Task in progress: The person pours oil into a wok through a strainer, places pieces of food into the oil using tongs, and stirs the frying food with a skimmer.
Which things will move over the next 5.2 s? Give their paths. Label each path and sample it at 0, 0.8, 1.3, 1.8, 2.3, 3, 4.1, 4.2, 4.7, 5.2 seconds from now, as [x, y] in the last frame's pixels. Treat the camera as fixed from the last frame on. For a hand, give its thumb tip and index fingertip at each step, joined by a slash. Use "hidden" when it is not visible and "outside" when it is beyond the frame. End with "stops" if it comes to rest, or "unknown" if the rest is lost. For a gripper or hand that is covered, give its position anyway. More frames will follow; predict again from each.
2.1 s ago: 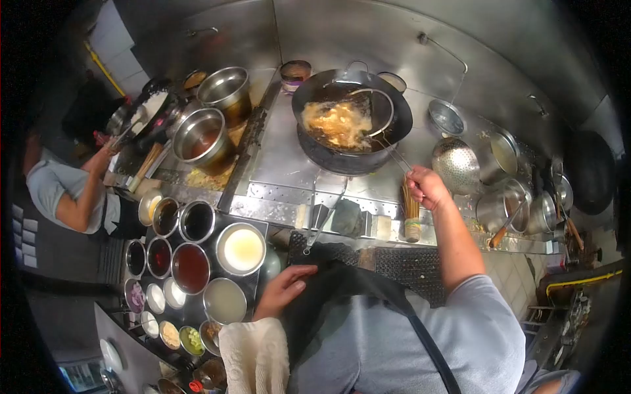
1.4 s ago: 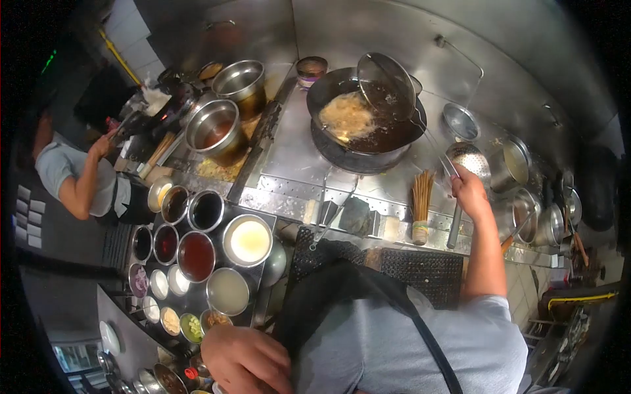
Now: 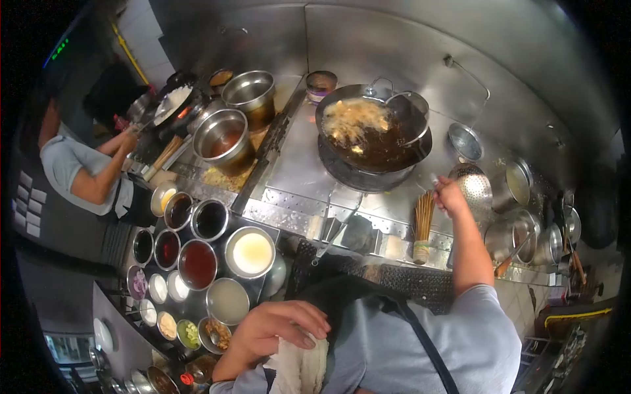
wire mesh skimmer: [407, 121] [384, 128] [401, 110] [382, 112] [404, 138] [380, 124] [411, 134] [398, 131] [388, 116] [400, 79]
white towel: [300, 365] [301, 371] [300, 370] [301, 366] [300, 366] [309, 367] [308, 363] [309, 362] [308, 357] [311, 351]
left hand: [303, 348]/[309, 348] [305, 362]/[311, 357] [303, 358]/[309, 354] [304, 353]/[310, 347] [304, 349]/[310, 346] [311, 352]/[321, 347] [313, 347]/[321, 343] [314, 347]/[322, 342] [314, 340]/[323, 336] [309, 331]/[319, 327]
right hand: [436, 184]/[435, 176] [439, 205]/[437, 197] [453, 196]/[450, 184] [436, 197]/[437, 185] [456, 196]/[451, 189] [433, 199]/[429, 190] [449, 192]/[447, 184] [437, 191]/[433, 185] [443, 194]/[439, 184] [450, 162]/[448, 150]

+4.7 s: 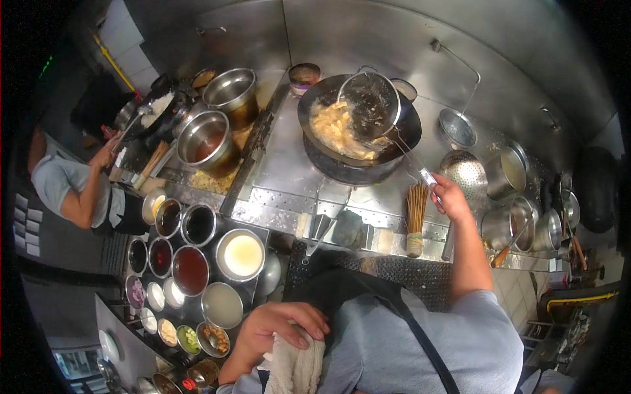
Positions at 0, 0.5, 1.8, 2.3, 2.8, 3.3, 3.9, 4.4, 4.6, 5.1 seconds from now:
wire mesh skimmer: [371, 106] [381, 66] [413, 110] [364, 128] [379, 112] [375, 110] [416, 104] [363, 119] [364, 113] [368, 114]
left hand: [293, 351]/[302, 347] [288, 343]/[297, 338] [290, 363]/[300, 358] [298, 362]/[305, 361] [301, 358]/[305, 355] [294, 357]/[301, 356] [295, 356]/[301, 353] [302, 360]/[313, 355] stops
right hand: [433, 185]/[429, 175] [439, 152]/[438, 138] [448, 187]/[448, 174] [397, 189]/[401, 195] [420, 197]/[422, 195] [426, 194]/[429, 192] [445, 178]/[445, 181] [401, 178]/[396, 180] [402, 180]/[397, 182] [422, 192]/[419, 194]

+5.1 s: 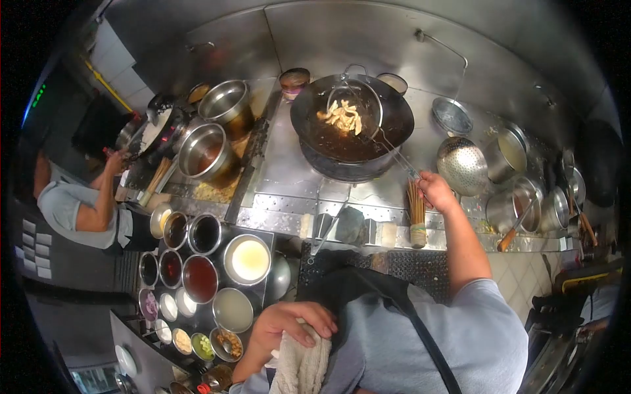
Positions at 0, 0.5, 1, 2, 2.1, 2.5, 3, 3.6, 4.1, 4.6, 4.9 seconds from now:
wire mesh skimmer: [356, 110] [357, 101] [380, 91] [374, 89] [391, 85] [370, 92] [361, 89] [397, 85] [365, 53] [286, 60] [249, 69]
white towel: [302, 361] [296, 362] [298, 359] [299, 354] [299, 353] [298, 354] [298, 357] [300, 352] [289, 344] [266, 352] [262, 361]
left hand: [298, 346]/[308, 347] [294, 350]/[302, 345] [296, 347]/[303, 342] [297, 342]/[307, 337] [297, 342]/[306, 337] [297, 343]/[305, 339] [294, 342]/[305, 339] [296, 341]/[306, 336] [287, 331]/[295, 326] [257, 342]/[270, 338] [255, 351]/[261, 346]
right hand: [417, 181]/[415, 184] [427, 177]/[429, 183] [439, 167]/[441, 171] [441, 169]/[439, 174] [445, 163]/[442, 167] [417, 153]/[415, 154] [437, 163]/[435, 168] [445, 150]/[446, 154] [422, 122]/[419, 118] [331, 82]/[332, 78] [264, 106]/[264, 108]

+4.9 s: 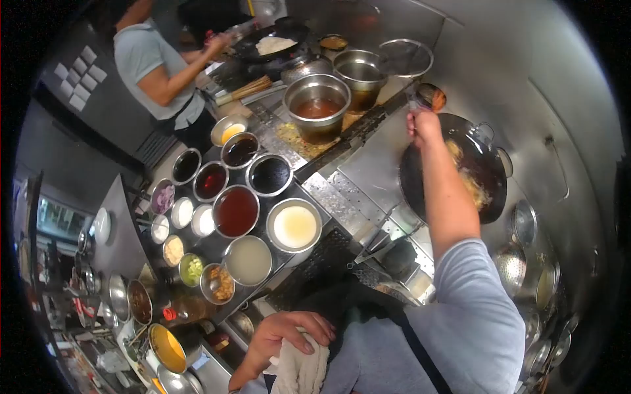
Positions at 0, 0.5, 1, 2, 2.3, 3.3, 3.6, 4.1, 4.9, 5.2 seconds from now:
wire mesh skimmer: [405, 60] [359, 64] [366, 63] stops
steel ladle with wooden handle: [515, 348] [515, 348] [515, 348] [515, 348] [515, 348] [515, 348] [515, 348] [514, 358] [567, 285] [558, 285]
white towel: [301, 366] outside outside outside outside outside outside outside outside outside
left hand: [297, 353]/[309, 352] outside/[321, 391] outside outside outside outside outside outside outside outside
right hand: [413, 110]/[411, 112] [388, 112]/[384, 115] [323, 308]/[317, 305] [411, 290]/[409, 288] [409, 292]/[406, 290] [398, 291]/[395, 291] [386, 336]/[384, 336] [507, 353]/[499, 351] [540, 282]/[538, 283] [537, 258]/[534, 257]

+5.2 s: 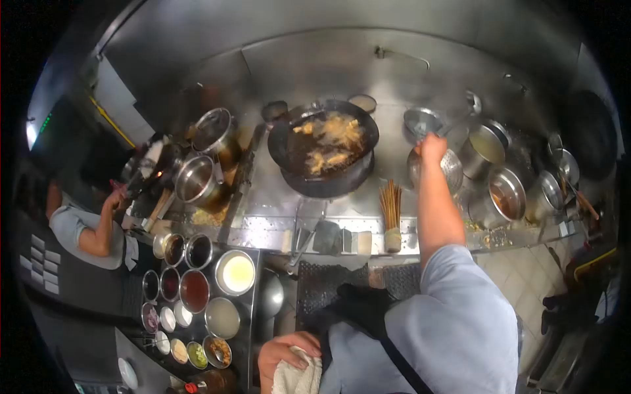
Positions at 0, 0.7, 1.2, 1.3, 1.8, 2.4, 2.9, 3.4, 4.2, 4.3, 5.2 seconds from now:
steel ladle with wooden handle: [454, 123] [495, 202] hidden hidden hidden hidden [500, 211] stops
white towel: [297, 374] outside outside outside outside outside outside outside [289, 390] [288, 381] [265, 366]
left hand: [289, 380]/[305, 365] [295, 389]/[306, 384] outside outside outside outside outside/[228, 380] outside [268, 357]/[276, 350] [265, 349]/[275, 341] [224, 339]/[240, 335]
right hand: [427, 131]/[425, 134] [485, 211]/[492, 206] [336, 313]/[333, 308] [329, 310]/[328, 305] [304, 313]/[304, 310] [338, 294]/[339, 291] [390, 305]/[389, 304] [394, 311]/[391, 309] [324, 294]/[325, 290] [293, 291]/[297, 289] [215, 171]/[218, 180]

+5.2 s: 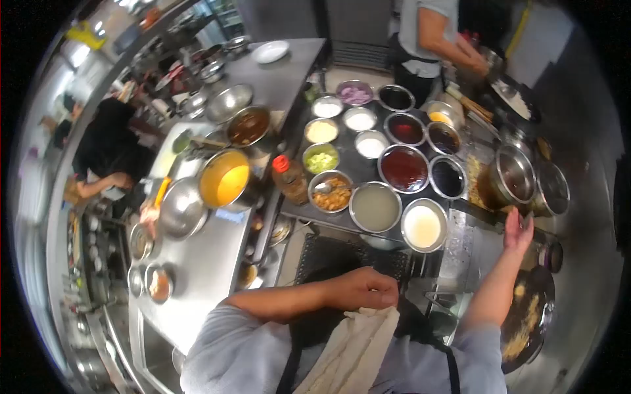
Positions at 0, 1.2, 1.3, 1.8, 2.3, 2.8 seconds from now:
wire mesh skimmer: [552, 189] [537, 344] [542, 348] [531, 340] [534, 326] [537, 320]
white towel: [355, 350] [405, 325] [408, 333] [398, 357] [400, 361] [401, 361]
left hand: [392, 302]/[389, 308] [446, 320]/[432, 326] [449, 328]/[435, 334] [442, 347]/[429, 350] [447, 354]/[430, 355] [448, 354]/[431, 355]
right hand: [530, 217]/[518, 213] [467, 392]/[469, 391] outside [486, 380]/[483, 380] [475, 387]/[475, 383] [476, 388]/[479, 385]

